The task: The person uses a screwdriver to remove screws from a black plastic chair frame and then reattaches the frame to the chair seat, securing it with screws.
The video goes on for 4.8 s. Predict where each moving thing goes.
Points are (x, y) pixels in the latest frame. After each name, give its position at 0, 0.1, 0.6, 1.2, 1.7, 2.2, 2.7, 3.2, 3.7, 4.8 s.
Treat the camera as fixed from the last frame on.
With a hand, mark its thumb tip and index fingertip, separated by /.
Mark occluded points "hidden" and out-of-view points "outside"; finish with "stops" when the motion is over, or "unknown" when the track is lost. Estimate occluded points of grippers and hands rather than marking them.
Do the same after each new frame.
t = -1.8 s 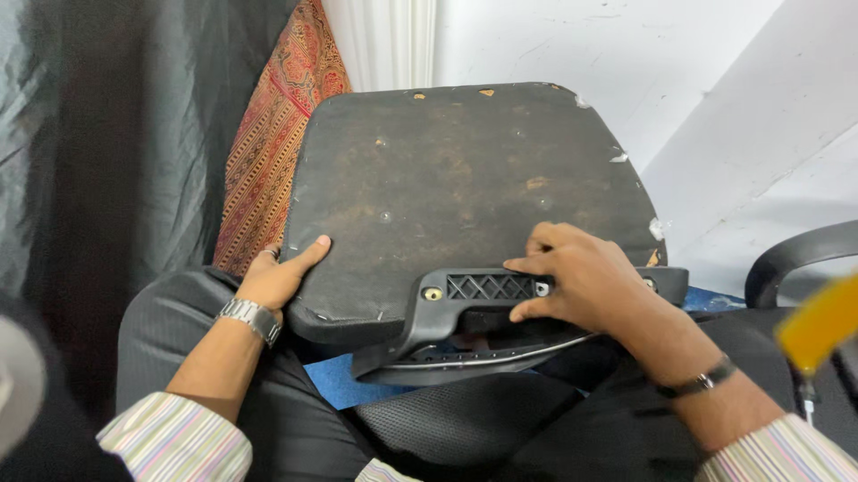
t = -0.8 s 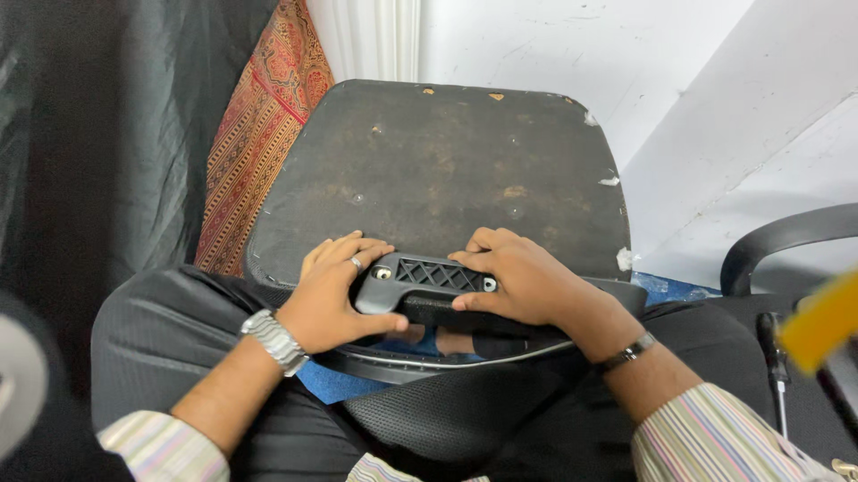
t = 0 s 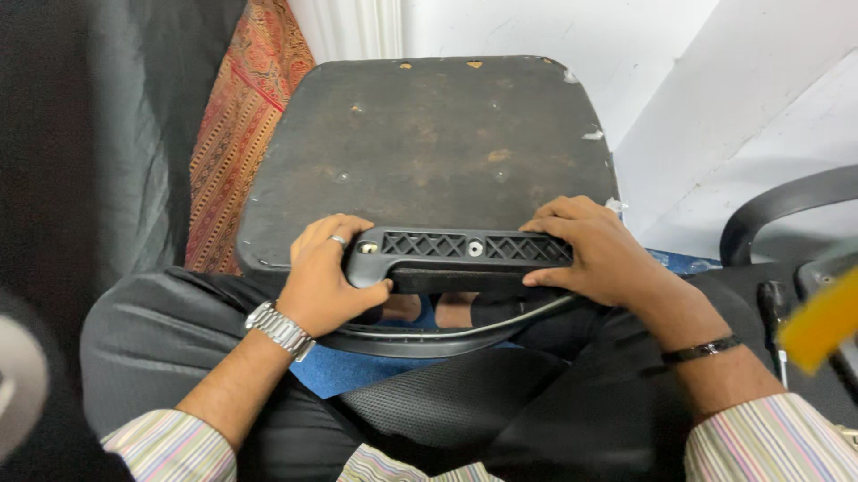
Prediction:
black plastic armrest frame: (459, 274) (457, 278) (450, 280) (468, 277) (470, 284) (482, 275) (482, 272) (490, 272) (487, 274) (479, 279)
left hand: (384, 287)/(368, 229) (382, 287)/(367, 228) (376, 282)/(361, 230) (292, 216)/(213, 205) (295, 219)/(235, 223) (293, 222)/(230, 226) (293, 222)/(226, 206) (418, 294)/(393, 224) (407, 287)/(388, 229) (410, 277)/(396, 225)
right hand: (528, 283)/(524, 229) (529, 287)/(526, 236) (544, 301)/(548, 229) (567, 286)/(580, 228) (439, 284)/(440, 256) (459, 272)/(465, 242) (457, 269)/(456, 227) (549, 272)/(554, 204) (618, 276)/(619, 224) (610, 278)/(620, 222)

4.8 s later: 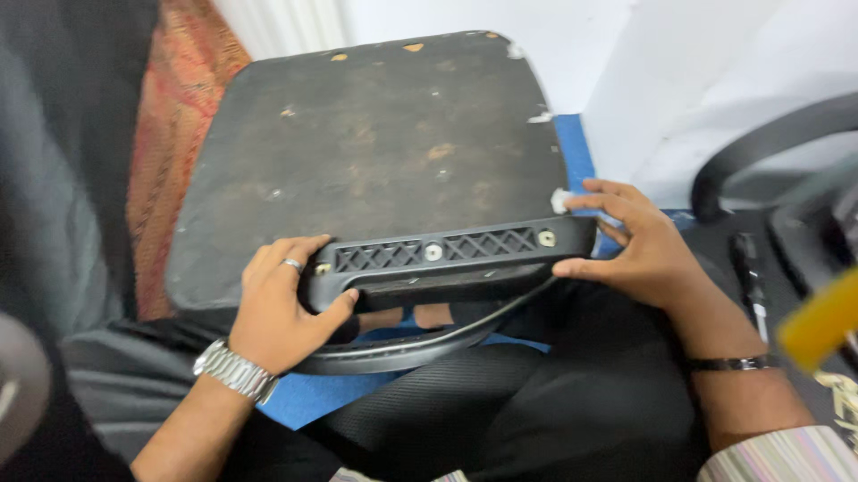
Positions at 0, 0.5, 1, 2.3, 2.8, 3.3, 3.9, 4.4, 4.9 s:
black plastic armrest frame: (429, 281) (464, 281) (479, 286) stops
brass screw: hidden hidden hidden hidden outside hidden hidden outside (843, 477)
brass screw: hidden hidden hidden (811, 405) (813, 403) (802, 391) (798, 388) (794, 385) (788, 393)
brass screw: hidden hidden hidden hidden hidden hidden (819, 379) outside hidden
left hand: (348, 294)/(325, 240) (612, 281)/(617, 261) (818, 357)/(832, 336) (841, 388)/(828, 391) (835, 385)/(822, 383) (821, 375)/(811, 373) (823, 373)/(812, 376) (816, 368)/(806, 368) (802, 378)/(790, 379)
right hand: (563, 266)/(567, 204) (841, 381)/(857, 378) (797, 405)/(801, 384) (845, 434)/outside outside/(839, 479) (825, 426)/(822, 420) (819, 395)/(833, 392) outside outside

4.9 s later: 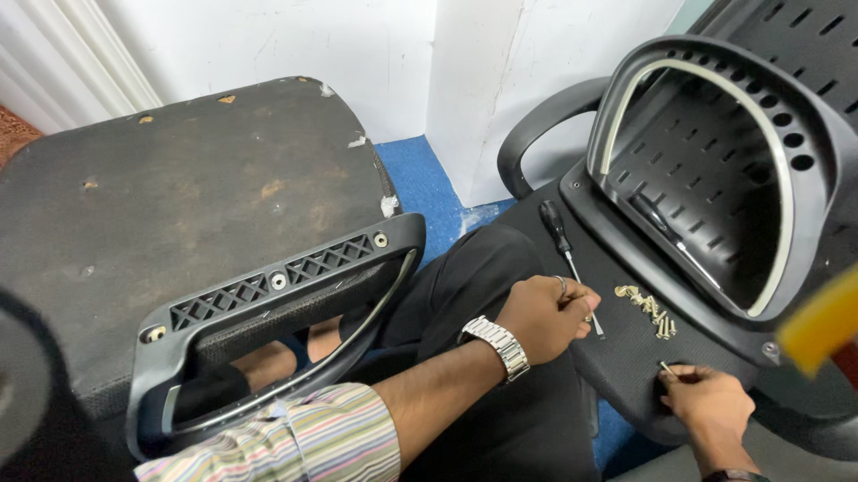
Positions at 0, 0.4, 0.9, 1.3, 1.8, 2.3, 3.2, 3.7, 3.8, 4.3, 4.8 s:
black plastic armrest frame: (277, 309) (277, 309) (277, 309) (255, 322) (269, 311) (268, 310) (277, 306) (278, 306) (278, 306) (262, 314) (262, 314)
brass screw: (666, 368) (547, 250) (436, 190) (384, 236) (363, 245) (357, 247) (362, 241) (357, 243) stops
brass screw: (587, 317) (512, 281) (276, 239) hidden hidden hidden hidden hidden hidden (248, 280) (283, 245)
left hand: (590, 302)/(589, 305) (490, 248)/(526, 258) (308, 215)/(321, 219) (382, 306)/(349, 236) (372, 309)/(355, 225) (372, 307)/(356, 225) (372, 305)/(354, 223) (371, 295)/(355, 225) (335, 250)/(316, 199) (236, 261)/(250, 228) (197, 257)/(212, 240)
right hand: (666, 374)/(670, 378) (558, 265)/(554, 252) (446, 180)/(433, 157) (399, 232)/(399, 217) (382, 239)/(384, 219) (368, 254)/(388, 224) (381, 242)/(392, 219) (379, 245)/(394, 230) (378, 250)/(392, 218) (265, 290)/(257, 262) (298, 239)/(295, 220)

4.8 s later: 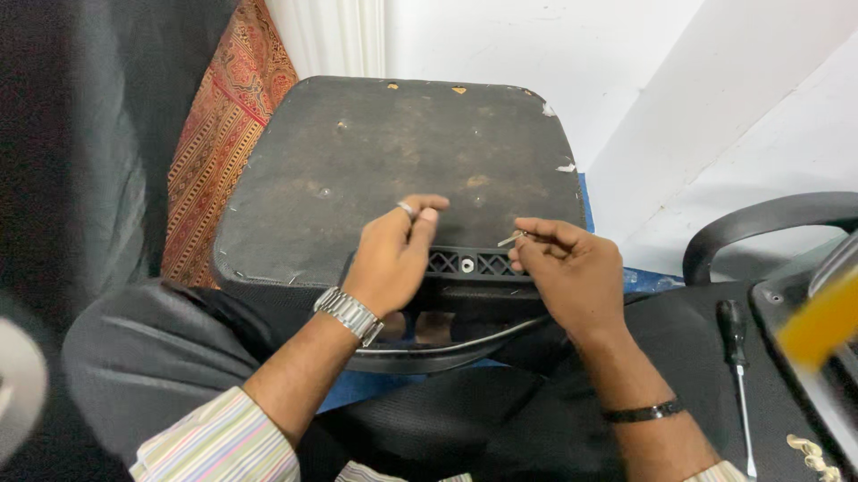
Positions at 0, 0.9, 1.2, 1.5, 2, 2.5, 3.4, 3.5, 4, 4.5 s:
brass screw: (511, 240) (469, 262) (465, 263) (463, 263) (471, 262) stops
brass screw: hidden hidden hidden hidden hidden hidden (467, 199) (445, 212) (375, 269) (376, 274)
left hand: (427, 221)/(434, 210) (458, 305)/(448, 241) (458, 306)/(447, 238) (456, 306)/(447, 238) (462, 309)/(448, 243) (396, 218)/(415, 222) (385, 305)/(350, 259) (395, 325)/(354, 261) stops
right hand: (521, 239)/(518, 222) (477, 262)/(470, 249) (465, 263)/(472, 253) (460, 263)/(465, 253) (459, 271)/(478, 237) (458, 258)/(482, 238) (462, 196)/(467, 171) (446, 213)/(451, 190) (379, 269)/(377, 251) (376, 277)/(400, 268)

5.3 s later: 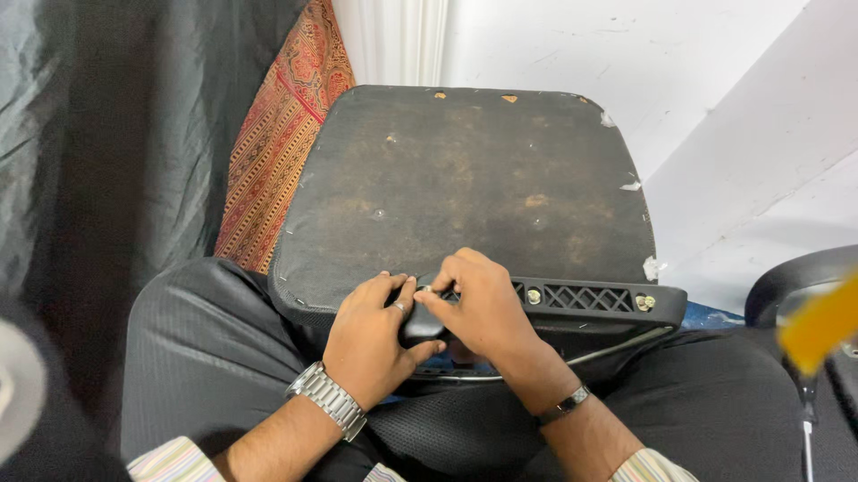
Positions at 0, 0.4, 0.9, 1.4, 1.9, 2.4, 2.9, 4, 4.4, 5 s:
left hand: (436, 350)/(414, 280) (437, 351)/(414, 281) (439, 351)/(415, 283) (439, 351)/(415, 281) (443, 346)/(412, 282) (431, 295)/(432, 280) (418, 312)/(418, 250) (439, 352)/(437, 272) (442, 349)/(434, 277) (427, 307)/(425, 281)
right hand: (422, 297)/(441, 289) (426, 301)/(440, 285) (429, 299)/(424, 283) (433, 297)/(428, 284) (424, 297)/(429, 284) (435, 307)/(437, 277) (429, 302)/(427, 275) (435, 284)/(426, 275) (427, 289)/(414, 281) (429, 286)/(428, 279)

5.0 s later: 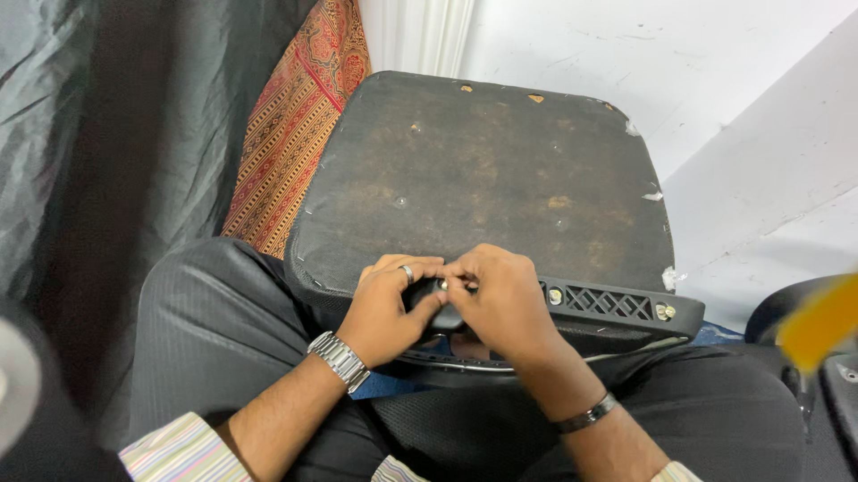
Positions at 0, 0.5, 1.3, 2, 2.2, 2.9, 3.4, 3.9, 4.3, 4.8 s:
left hand: (444, 300)/(443, 273) (449, 287)/(442, 276) (440, 289)/(443, 272) (449, 282)/(435, 259) (432, 268)/(433, 259) (430, 269)/(434, 259) (445, 282)/(450, 268) (451, 284)/(452, 265) (448, 285)/(444, 272) (464, 283)/(453, 243)
right hand: (448, 278)/(447, 271) (452, 284)/(443, 271) (444, 286)/(454, 274) (452, 284)/(461, 270) (449, 283)/(451, 266) (440, 282)/(465, 275) (542, 282)/(546, 256) (542, 297)/(563, 270) (548, 291)/(559, 286) (704, 281)/(723, 271)

